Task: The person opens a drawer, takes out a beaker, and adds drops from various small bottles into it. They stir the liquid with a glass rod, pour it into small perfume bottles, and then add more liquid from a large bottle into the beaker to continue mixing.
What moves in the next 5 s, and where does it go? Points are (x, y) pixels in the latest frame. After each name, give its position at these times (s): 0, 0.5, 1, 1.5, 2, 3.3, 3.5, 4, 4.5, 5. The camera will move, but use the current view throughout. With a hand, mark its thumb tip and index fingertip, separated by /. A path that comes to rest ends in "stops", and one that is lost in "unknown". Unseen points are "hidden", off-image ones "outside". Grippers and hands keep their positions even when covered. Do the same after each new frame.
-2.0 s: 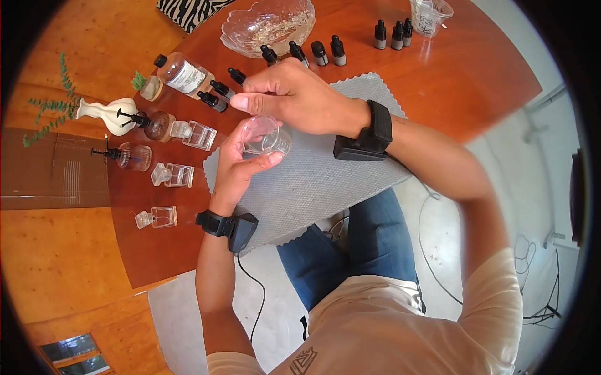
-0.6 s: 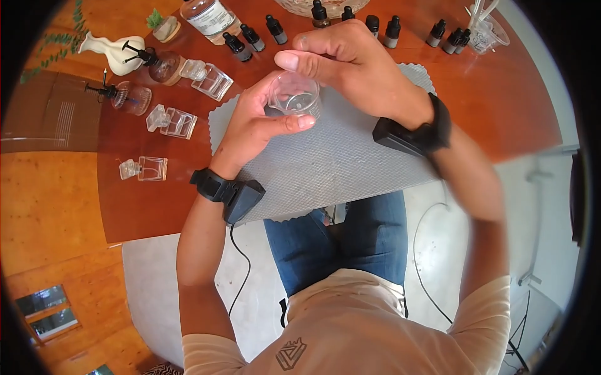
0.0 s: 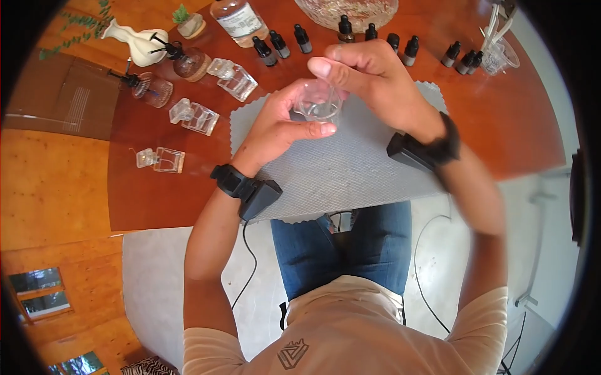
thin glass stirring rod: (325, 90) (320, 84) (319, 79) (313, 83) (312, 79) (316, 81) (322, 77) (315, 74) (312, 74) (319, 71)
right hand: (309, 73)/(329, 91) (315, 66)/(348, 82) (316, 64)/(338, 79) (317, 71)/(332, 88) (313, 70)/(332, 86) (319, 75)/(327, 84) (332, 71)/(326, 71) (424, 68)/(422, 69) (421, 71)/(421, 71) (419, 65)/(419, 65)

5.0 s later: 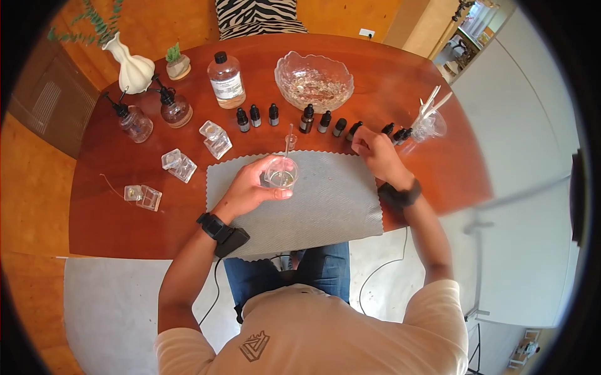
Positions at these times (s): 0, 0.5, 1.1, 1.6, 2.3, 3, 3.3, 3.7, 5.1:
thin glass stirring rod: (286, 151) (284, 151) (281, 159) (284, 164) (287, 160) (287, 160) (289, 157) (294, 157) (289, 164)
right hand: (357, 147)/(357, 146) (307, 155)/(304, 154) (280, 149)/(285, 154) (282, 156)/(288, 160) (287, 149)/(293, 157) (289, 148)/(294, 161) (293, 142)/(292, 156) (298, 140)/(296, 155) (292, 149)/(295, 157)

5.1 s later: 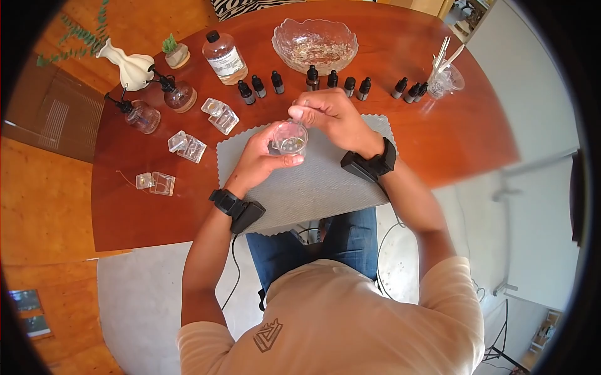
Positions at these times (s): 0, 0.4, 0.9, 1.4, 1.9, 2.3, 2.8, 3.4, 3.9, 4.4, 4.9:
right hand: (294, 110)/(300, 120) (291, 112)/(305, 120) (289, 113)/(305, 125) (289, 115)/(304, 124) (291, 117)/(307, 126) (291, 117)/(299, 124) (288, 122)/(301, 130) (290, 119)/(300, 127) (292, 119)/(306, 128) (288, 118)/(300, 126) (286, 119)/(301, 129)

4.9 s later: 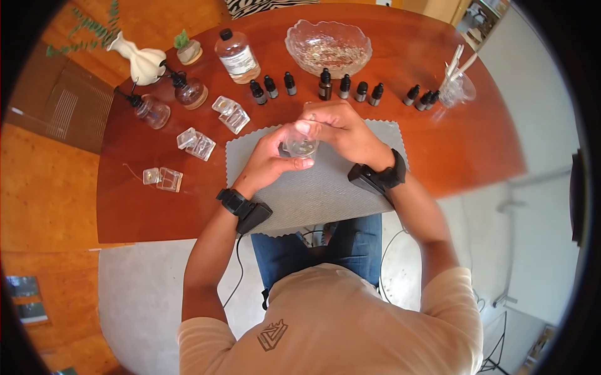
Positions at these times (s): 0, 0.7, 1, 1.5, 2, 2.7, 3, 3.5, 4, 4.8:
right hand: (298, 122)/(312, 132) (298, 126)/(306, 134) (301, 120)/(311, 130) (300, 116)/(308, 125) (299, 122)/(307, 129) (301, 113)/(308, 124) (299, 115)/(307, 126) (299, 119)/(310, 128) (297, 104)/(316, 118) (303, 118)/(311, 131)

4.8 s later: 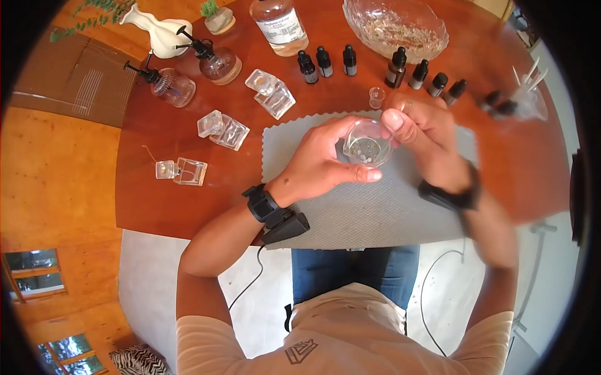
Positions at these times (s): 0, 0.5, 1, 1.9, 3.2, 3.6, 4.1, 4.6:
right hand: (386, 116)/(388, 134) (374, 138)/(378, 145) (374, 128)/(373, 131) (375, 137)/(381, 134) (382, 120)/(386, 130) (388, 127)/(384, 131) (380, 120)/(383, 138) (379, 130)/(378, 131)

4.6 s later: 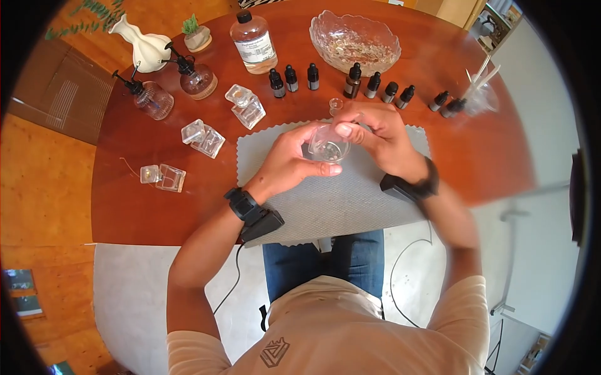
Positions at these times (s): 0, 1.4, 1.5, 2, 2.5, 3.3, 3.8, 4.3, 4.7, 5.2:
thin glass stirring rod: (336, 135) (335, 127) (338, 130) (340, 132) (340, 131) (341, 127) (341, 132) (344, 125) (339, 132) (339, 131)
right hand: (338, 128)/(337, 130) (338, 121)/(344, 127) (337, 122)/(344, 128) (341, 123)/(347, 130) (343, 124)/(347, 129) (344, 123)/(345, 127) (344, 126)/(346, 129) (349, 119)/(349, 123) (341, 127)/(345, 130) (340, 121)/(342, 135)

